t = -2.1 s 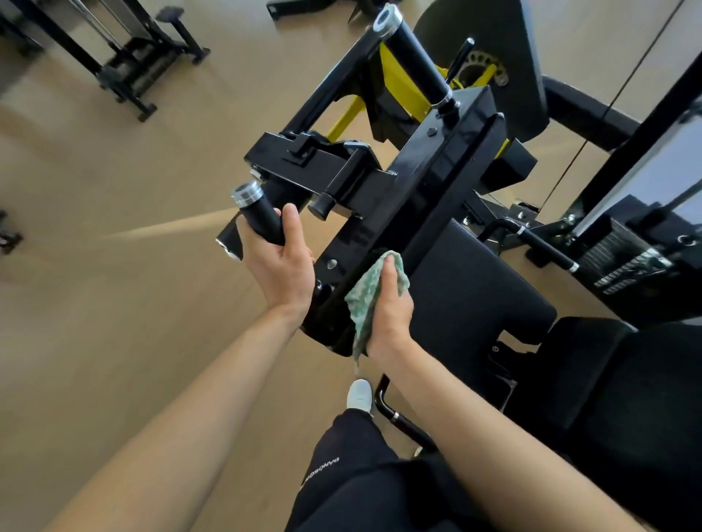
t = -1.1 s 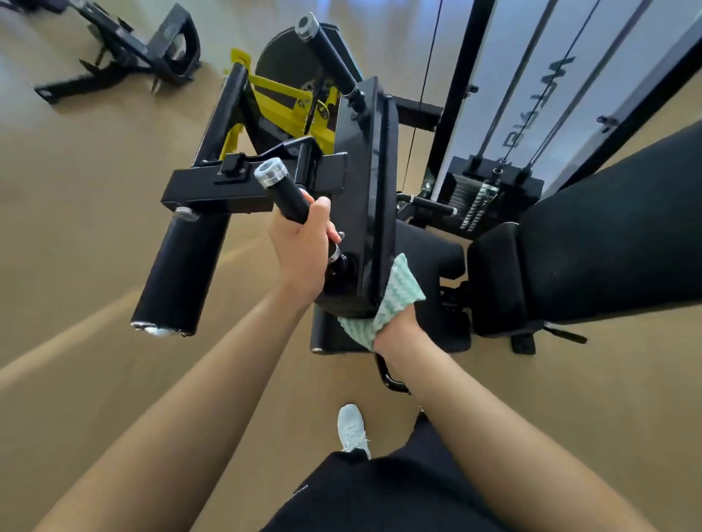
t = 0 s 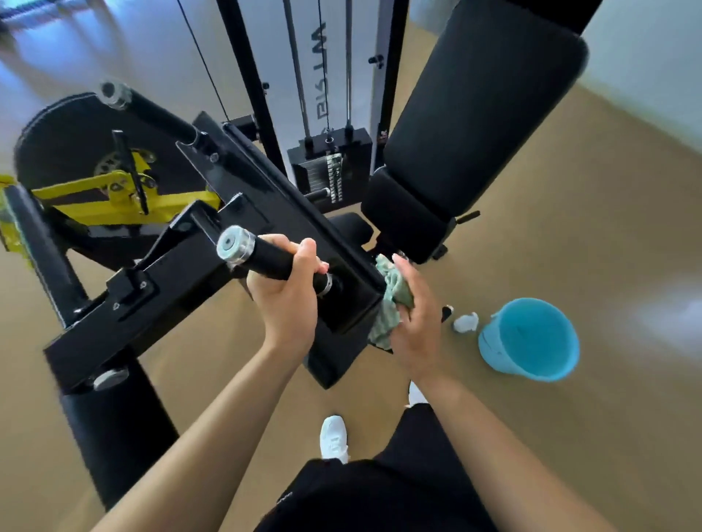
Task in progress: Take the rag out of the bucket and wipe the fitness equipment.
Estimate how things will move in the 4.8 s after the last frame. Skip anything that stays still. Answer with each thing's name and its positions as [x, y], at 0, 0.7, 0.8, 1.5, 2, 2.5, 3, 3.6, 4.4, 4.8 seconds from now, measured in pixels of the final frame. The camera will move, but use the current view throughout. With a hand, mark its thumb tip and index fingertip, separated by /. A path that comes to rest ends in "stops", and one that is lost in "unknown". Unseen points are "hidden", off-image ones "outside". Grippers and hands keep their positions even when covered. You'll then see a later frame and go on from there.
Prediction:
green striped rag: [388, 298] [360, 322] [367, 317] [373, 311] [363, 328] [378, 302] [347, 243] [300, 203] [303, 197] [261, 157]
left hand: [302, 246]/[292, 253] [304, 246]/[294, 253] [305, 246]/[296, 255] [311, 250]/[298, 257] [314, 253]/[299, 259] [317, 263]/[312, 258] [372, 278]/[366, 253] [351, 275]/[355, 257] [338, 220]/[317, 205] [310, 224]/[274, 202]
right hand: [394, 301]/[393, 263] [380, 296]/[392, 271] [386, 287]/[390, 264] [392, 289]/[382, 274] [382, 311]/[369, 295] [379, 285]/[374, 261] [333, 237]/[342, 220] [291, 198]/[289, 187] [307, 207]/[287, 184] [258, 160]/[247, 140]

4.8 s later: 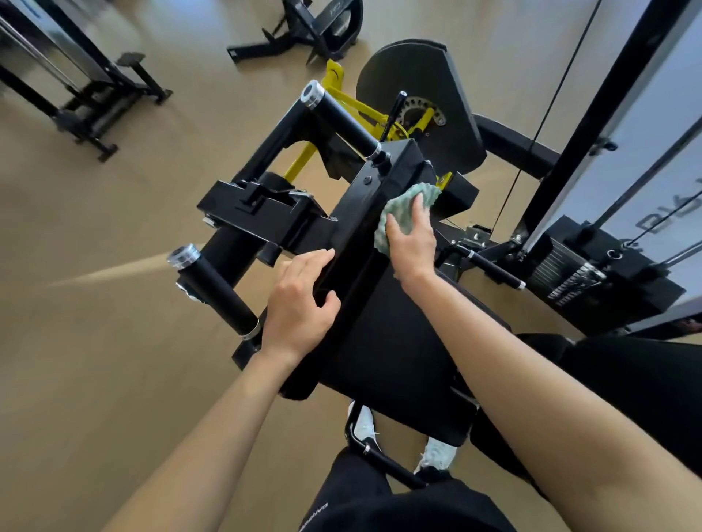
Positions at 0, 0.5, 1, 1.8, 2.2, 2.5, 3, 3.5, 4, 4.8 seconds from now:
green striped rag: [401, 214] [364, 280] [418, 188] [430, 175] [429, 172] [426, 162] [426, 179] [424, 186] [415, 207] [348, 312]
left hand: [327, 295]/[327, 254] [328, 292]/[330, 251] [387, 204]/[385, 167] [394, 192]/[388, 159] [393, 191]/[387, 160] [393, 190]/[387, 160] [392, 190]/[386, 161] [392, 191]/[387, 160] [393, 190]/[387, 161] [389, 190]/[384, 165]
right hand: [387, 215]/[418, 191] [350, 284]/[385, 251] [412, 185]/[437, 167] [420, 151]/[405, 166] [422, 158]/[414, 146] [429, 149]/[413, 149] [418, 171]/[416, 143] [412, 184]/[430, 154] [396, 193]/[432, 166] [326, 302]/[378, 272]

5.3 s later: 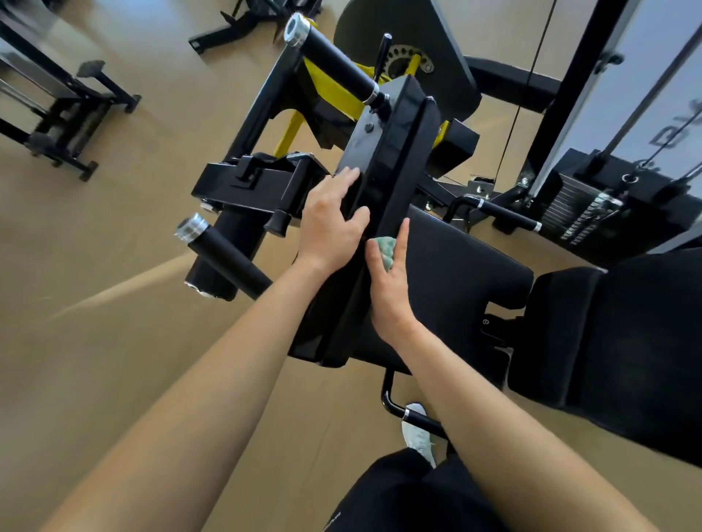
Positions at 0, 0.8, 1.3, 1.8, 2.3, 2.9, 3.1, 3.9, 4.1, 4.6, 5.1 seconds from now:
green striped rag: [385, 253] [384, 403] [559, 460] [579, 429] [598, 393] [572, 346] [624, 336] outside outside outside outside
left hand: [364, 210]/[354, 171] [368, 212]/[376, 185] [546, 446]/[549, 432] [571, 435]/[557, 422] [581, 372]/[576, 371] [564, 299]/[570, 316] [613, 305]/[620, 310] outside outside outside outside
right hand: [358, 238]/[401, 213] [381, 378]/[382, 362] [566, 435]/[545, 410] [620, 411]/[585, 409] [629, 388]/[609, 372] [653, 369]/[647, 364] [697, 386]/[694, 372] outside outside outside outside

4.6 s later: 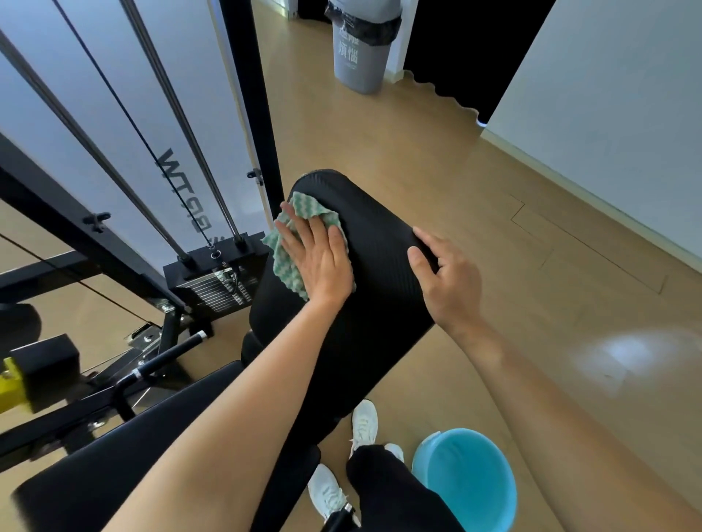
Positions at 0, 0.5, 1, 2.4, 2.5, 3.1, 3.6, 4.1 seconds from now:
green striped rag: [305, 241] [353, 290] [333, 209] [309, 218] [306, 226] [411, 276] [364, 329] [409, 263]
left hand: [329, 225]/[304, 204] [404, 309]/[389, 283] [350, 177]/[354, 179] [313, 206]/[286, 189] [323, 227]/[290, 209] [453, 316]/[466, 283] [393, 366]/[395, 352] [455, 305]/[455, 291]
right hand: [415, 247]/[414, 228] [420, 249]/[418, 230] [432, 249]/[423, 236] [463, 271]/[431, 275] [463, 270]/[430, 274] [455, 284]/[434, 272] [465, 280]/[433, 273] [492, 293]/[475, 285]

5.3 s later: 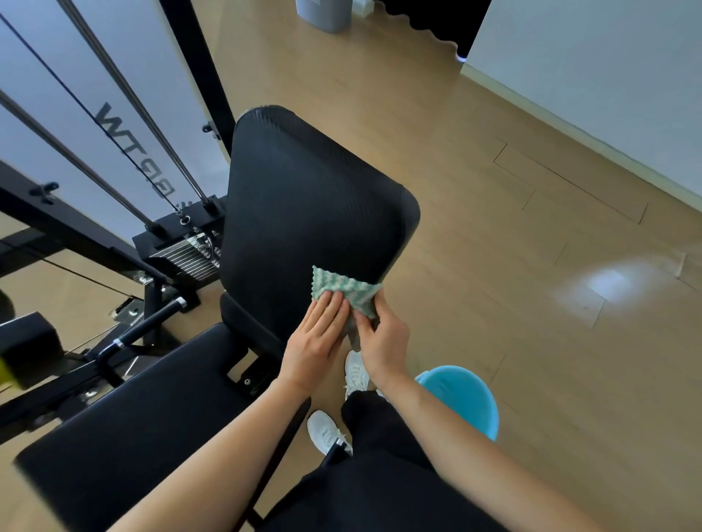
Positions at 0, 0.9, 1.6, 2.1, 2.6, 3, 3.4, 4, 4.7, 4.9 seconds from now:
green striped rag: [344, 292] [288, 237] [253, 218] [303, 317] [243, 248] [285, 328] [257, 296] [238, 243] [267, 252] [288, 320]
left hand: [342, 328]/[342, 298] [284, 248]/[269, 213] [269, 244]/[241, 222] [329, 339]/[296, 320] [254, 262]/[225, 250] [309, 342]/[277, 335] [270, 311]/[246, 304] [219, 227]/[235, 225] [284, 270]/[251, 250] [310, 327]/[272, 314]
right hand: [355, 306]/[366, 285] [311, 285]/[301, 243] [260, 240]/[229, 206] [323, 337]/[286, 309] [242, 259]/[212, 227] [302, 346]/[267, 322] [260, 313]/[231, 287] [228, 234]/[237, 202] [284, 271]/[258, 211] [311, 329]/[284, 289]

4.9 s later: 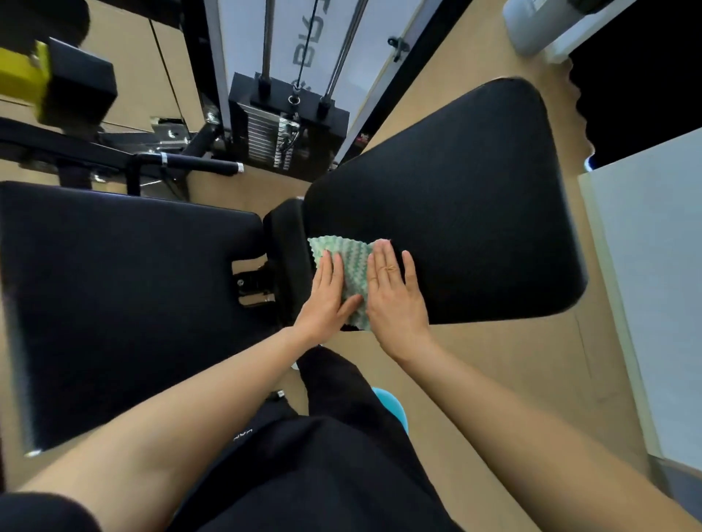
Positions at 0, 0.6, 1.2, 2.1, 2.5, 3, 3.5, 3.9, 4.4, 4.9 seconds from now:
green striped rag: [350, 274] [354, 318] [410, 309] [284, 297] [298, 256] [287, 207] [300, 272] [287, 198] [277, 215] [279, 237]
left hand: [359, 294]/[333, 254] [349, 316]/[344, 318] [396, 311]/[395, 309] [270, 299]/[274, 292] [306, 267]/[301, 248] [304, 223]/[292, 199] [309, 288]/[304, 260] [301, 204]/[296, 192] [269, 206]/[272, 207] [294, 232]/[270, 231]
right hand: [367, 300]/[379, 249] [349, 340]/[344, 332] [405, 328]/[408, 316] [306, 309]/[301, 306] [318, 246]/[312, 207] [309, 248]/[305, 198] stops

